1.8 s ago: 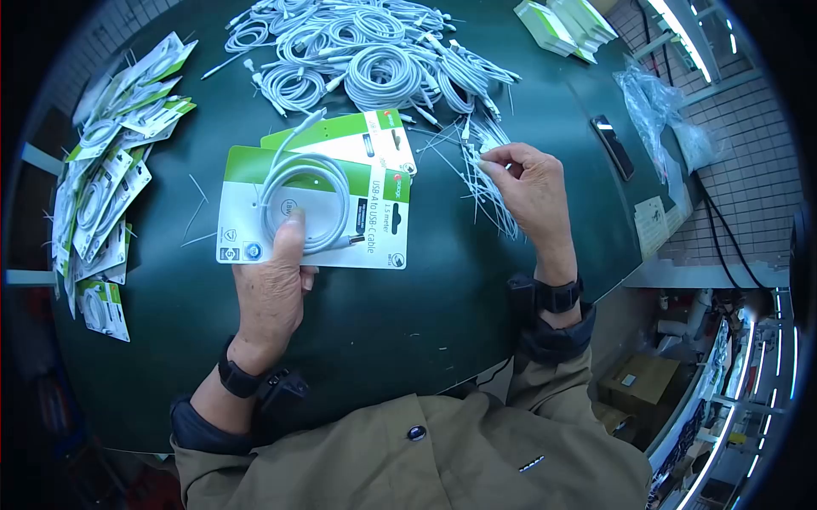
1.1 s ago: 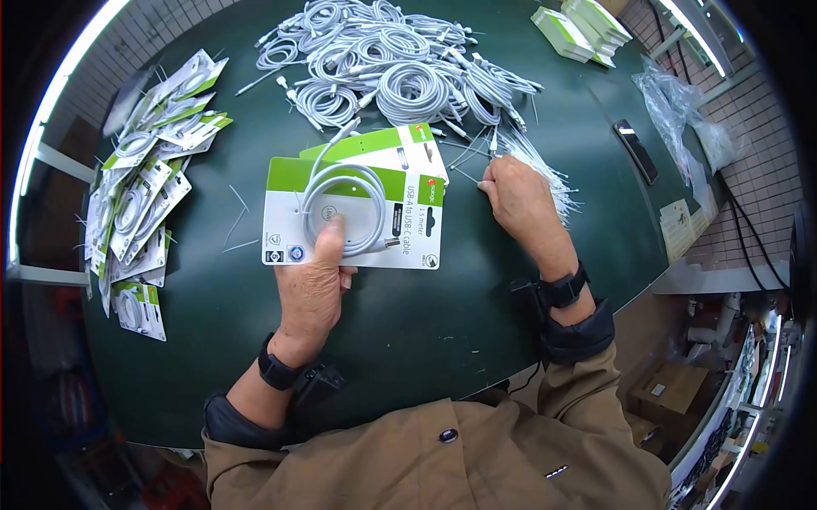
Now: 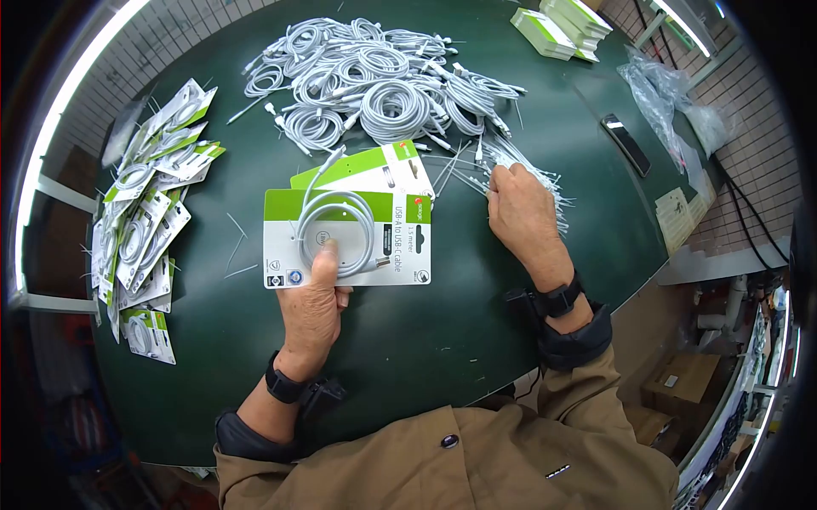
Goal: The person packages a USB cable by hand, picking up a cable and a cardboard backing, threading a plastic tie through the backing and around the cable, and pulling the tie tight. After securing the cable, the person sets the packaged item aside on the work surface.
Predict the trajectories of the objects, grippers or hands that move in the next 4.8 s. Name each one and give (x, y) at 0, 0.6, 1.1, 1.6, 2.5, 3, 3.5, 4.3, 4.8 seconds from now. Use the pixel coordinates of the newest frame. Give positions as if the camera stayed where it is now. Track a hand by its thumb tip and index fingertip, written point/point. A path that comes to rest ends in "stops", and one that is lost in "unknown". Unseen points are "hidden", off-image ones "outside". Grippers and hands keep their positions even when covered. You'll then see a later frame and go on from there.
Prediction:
green and white cardboard backing card: (347, 238) (353, 238) (343, 238) (384, 302) (425, 346) (424, 377) (425, 386) stops
coiled white USB cable: (336, 233) (341, 233) (350, 233) (394, 311) (472, 346) (501, 390) stops
white plastic zip tie: hidden (481, 190) (500, 170) (474, 180) (466, 199) (435, 230) (402, 298) (394, 309) (405, 350)
left hand: (331, 241)/(322, 230) (341, 246)/(336, 236) (338, 249)/(334, 231) (376, 324)/(380, 293) (404, 349)/(421, 318) (398, 375)/(424, 351) (399, 383)/(424, 361) (403, 384)/(423, 359) (405, 378)/(421, 358)
right hand: (492, 192)/(501, 187) (493, 198)/(499, 191) (502, 170)/(503, 167) (474, 180)/(471, 185) (465, 197)/(465, 194) (451, 243)/(435, 229) (408, 298)/(405, 279) (398, 309)/(397, 289) (405, 352)/(400, 345)

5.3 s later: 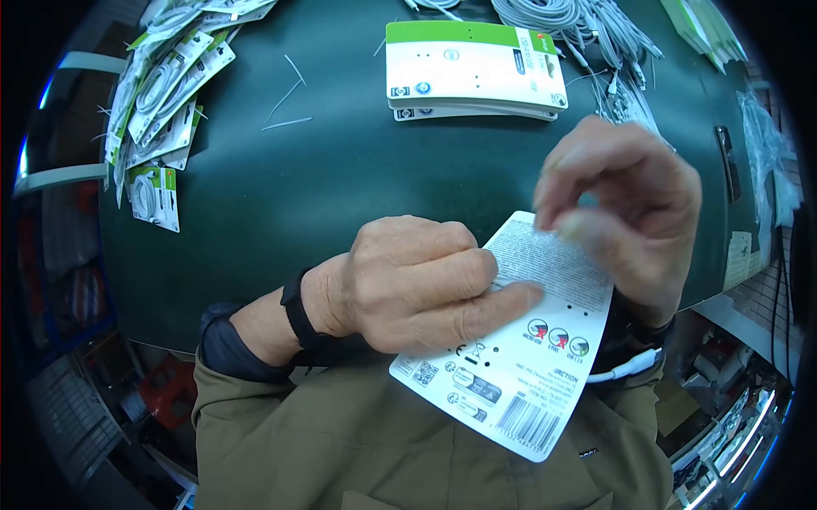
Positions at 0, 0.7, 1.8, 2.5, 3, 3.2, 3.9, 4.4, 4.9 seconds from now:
green and white cardboard backing card: (513, 335) (488, 40) (519, 49) (525, 57) (532, 69) (534, 76) (527, 66) stops
coiled white USB cable: (618, 372) (482, 37) (521, 46) (529, 52) (535, 65) stops
white plastic zip tie: (511, 230) (491, 143) (501, 193) (509, 213) (567, 147) (571, 106) (544, 142) (533, 173) (530, 175)
left hand: (484, 310)/(522, 288) (474, 50)/(467, 54) (516, 66)/(504, 53) (524, 66)/(513, 64) (523, 88)/(498, 50) (526, 96)/(511, 62) (529, 96)/(509, 58) (526, 89)/(505, 60) (527, 97)/(507, 64)
right hand: (565, 212)/(565, 172) (512, 188)/(504, 164) (503, 206)/(505, 190) (495, 231)/(509, 210) (538, 145)/(583, 162) (554, 118)/(583, 107) (543, 186)/(541, 165) (543, 168)/(553, 158) (536, 167)/(548, 153)

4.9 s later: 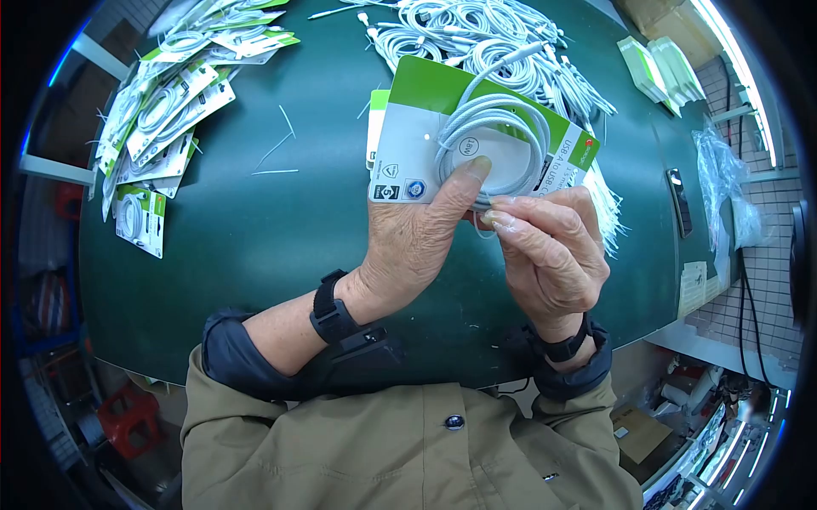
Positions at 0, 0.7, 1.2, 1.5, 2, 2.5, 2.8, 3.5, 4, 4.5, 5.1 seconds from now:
green and white cardboard backing card: (483, 140) (482, 149) (484, 152) (502, 153) (525, 196) (527, 197) (522, 198) (507, 208) (463, 216) (460, 205) (480, 213)
coiled white USB cable: (493, 145) (494, 155) (495, 155) (503, 158) (525, 198) (525, 197) (521, 192) (506, 217) (459, 223) (449, 208) (469, 230)
white plastic zip tie: (483, 231) (483, 225) (479, 218) (482, 219) (502, 252) (507, 245) (501, 239) hidden hidden hidden hidden
left hand: (483, 170)/(470, 140) (483, 172)/(481, 157) (480, 174)/(477, 151) (484, 171)/(481, 133) (508, 208)/(504, 162) (507, 208)/(505, 171) (509, 197)/(501, 167) (496, 234)/(496, 195) (452, 243)/(453, 202) (436, 225)/(415, 170) (435, 223)/(473, 181)
right hand: (488, 225)/(496, 214) (493, 216)/(497, 204) (491, 211)/(502, 197) (610, 154)/(613, 142) (527, 252)/(523, 217) (528, 240)/(512, 211) (534, 236)/(511, 207) (521, 178)/(516, 181) (550, 190)/(546, 193) (503, 228)/(506, 185) (494, 221)/(502, 186)

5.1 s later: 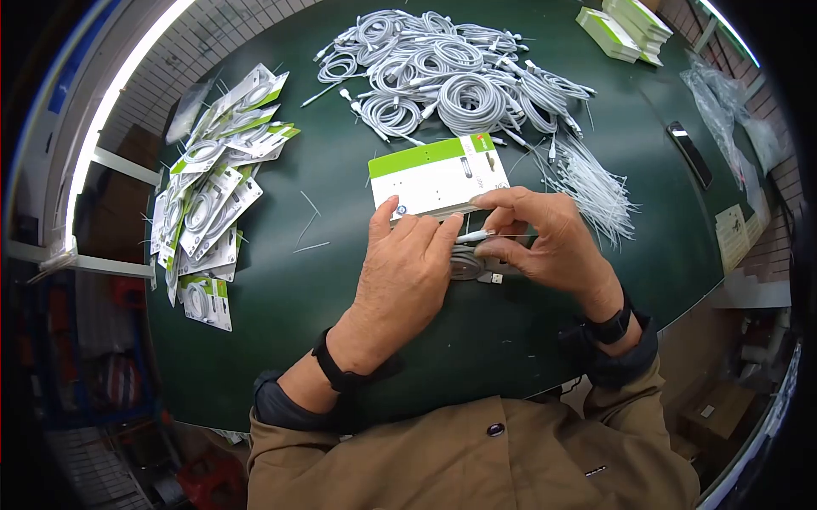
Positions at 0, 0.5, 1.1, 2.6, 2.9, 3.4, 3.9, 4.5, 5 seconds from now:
green and white cardboard backing card: (470, 242) (464, 237) (460, 233) (460, 220) (458, 220) (467, 230) (487, 251) (496, 258) (499, 261)
coiled white USB cable: (467, 259) (460, 251) (459, 246) (459, 235) (453, 234) (459, 248) (478, 266) (484, 272) (487, 275)
white plastic zip tie: hidden hidden hidden hidden hidden hidden (469, 230) (486, 235) (490, 236)
left hand: (440, 260)/(457, 217) (433, 253)/(452, 223) (434, 245)/(446, 233) (432, 248)/(436, 237) (428, 242)/(431, 231) (430, 247)/(438, 237) (451, 263)/(458, 257) (456, 268)/(466, 262) (460, 269)/(469, 265)
right hand: (481, 246)/(477, 215) (482, 241)/(494, 231) (483, 241)/(495, 231) (471, 242)/(475, 238) (465, 245)/(473, 233) (546, 175)/(553, 176) (539, 187)/(549, 187) (550, 176)/(558, 164) (551, 166)/(550, 151)

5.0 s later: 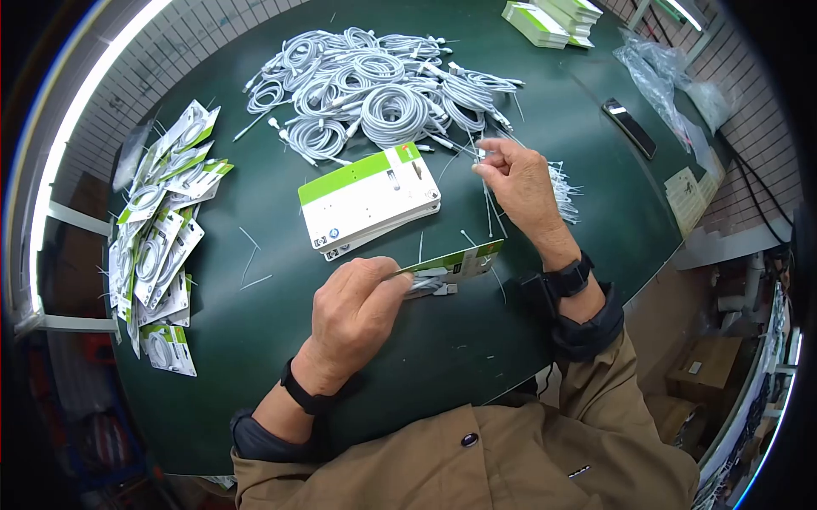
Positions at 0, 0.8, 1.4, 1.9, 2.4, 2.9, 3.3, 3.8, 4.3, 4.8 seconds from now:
white plastic zip tie: (484, 185) (473, 189) (458, 176) (455, 196) (431, 218) (423, 227) (424, 229) (421, 240) (425, 271) (434, 297)
left hand: (397, 283)/(403, 279) (401, 292)/(407, 288) (402, 299)/(407, 286) (405, 295)/(408, 289) (402, 290)/(407, 283) (400, 290)/(405, 284) (402, 289)/(404, 287) (403, 293)/(406, 291) (405, 291)/(407, 288) (405, 298)/(409, 294)
right hand: (480, 165)/(478, 149) (468, 169)/(466, 163) (453, 178)/(445, 181) (445, 180)/(439, 187) (427, 188)/(421, 186) (418, 209)/(415, 209) (418, 212)/(414, 210) (416, 219)/(412, 219) (415, 259)/(411, 255) (423, 260)/(428, 260)

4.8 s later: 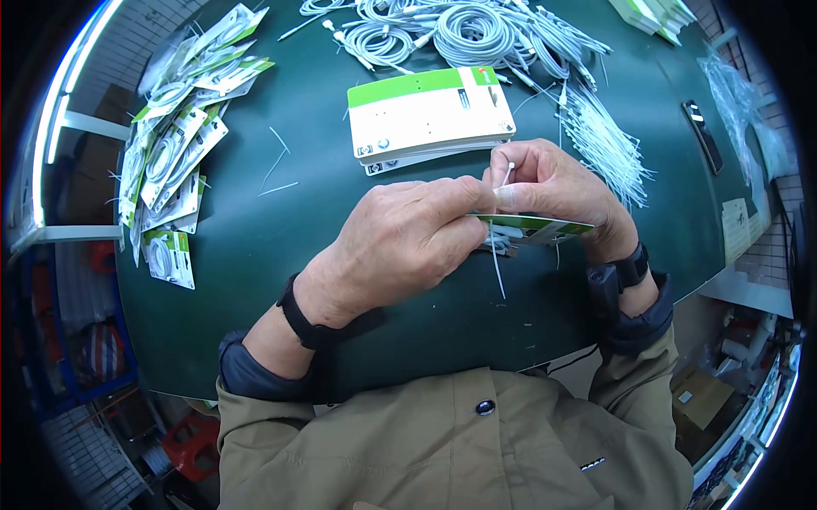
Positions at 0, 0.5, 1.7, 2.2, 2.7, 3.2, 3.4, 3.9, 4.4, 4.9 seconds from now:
green and white cardboard backing card: (508, 227) (508, 232) (456, 241) (458, 242) (466, 248) (469, 250) (471, 251) (469, 246) (462, 244) (464, 232)
coiled white USB cable: (498, 240) (500, 245) (462, 235) (464, 234) (473, 241) (476, 243) (478, 244) (476, 241) (466, 238) (463, 228)
white plastic zip tie: (494, 242) (491, 187) (469, 175) (470, 171) (472, 165) (470, 161) (470, 160) (465, 167) (468, 216) (467, 202)
left hand: (459, 235)/(468, 232) (465, 237)/(471, 237) (439, 213)/(448, 201) (443, 212)/(450, 201) (450, 218)/(459, 208) (457, 221)/(465, 212) (459, 221)/(466, 212) (453, 217)/(466, 207) (463, 212)/(464, 188) (443, 202)/(458, 189)
right hand: (493, 195)/(494, 197) (486, 201)/(482, 205) (460, 185)/(474, 177) (463, 177)/(474, 170) (467, 165)/(472, 157) (461, 165)/(472, 156) (461, 164)/(472, 155) (461, 172)/(461, 155) (466, 218)/(450, 203) (480, 232)/(464, 216)

